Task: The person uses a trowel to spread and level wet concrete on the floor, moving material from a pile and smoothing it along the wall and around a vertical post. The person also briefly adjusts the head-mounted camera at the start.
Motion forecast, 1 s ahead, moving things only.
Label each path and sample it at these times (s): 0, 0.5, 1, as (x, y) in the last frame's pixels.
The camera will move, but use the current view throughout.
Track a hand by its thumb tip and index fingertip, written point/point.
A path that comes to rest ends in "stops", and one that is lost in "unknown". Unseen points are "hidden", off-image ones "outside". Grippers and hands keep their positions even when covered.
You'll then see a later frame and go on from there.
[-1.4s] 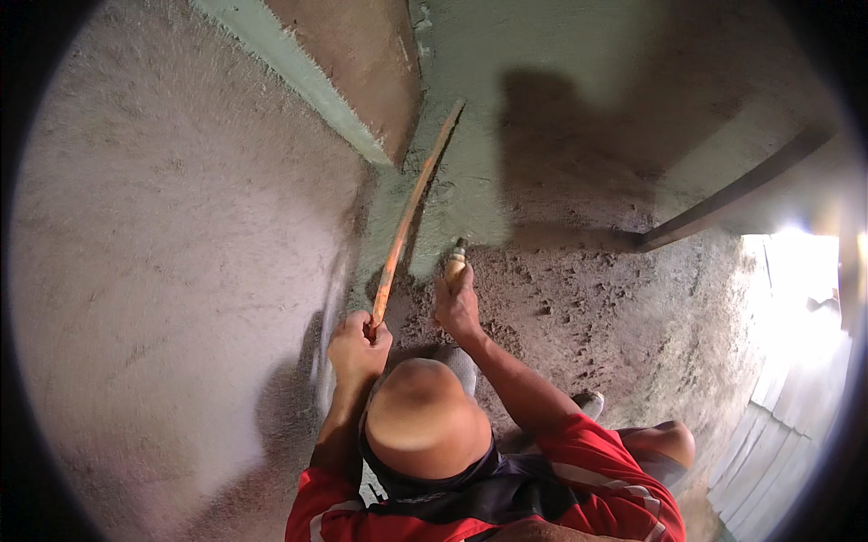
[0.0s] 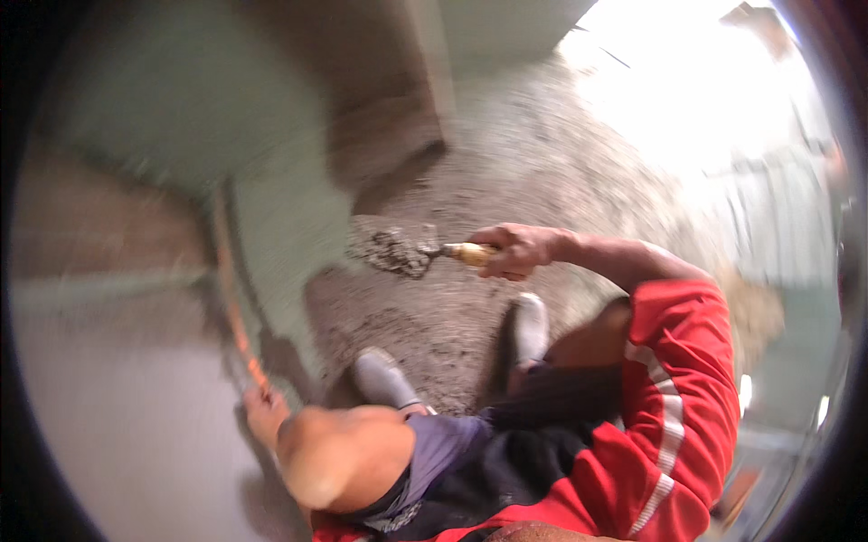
metal trowel with wooden handle: (423, 252) (606, 293) (540, 227)
long orange screed stick: (232, 306) (214, 330) (254, 353)
left hand: (266, 394)/(258, 394) (260, 378)/(253, 383) (280, 396)/(275, 403)
right hand: (473, 278)/(459, 260) (612, 316)/(603, 302) (584, 255)/(576, 254)

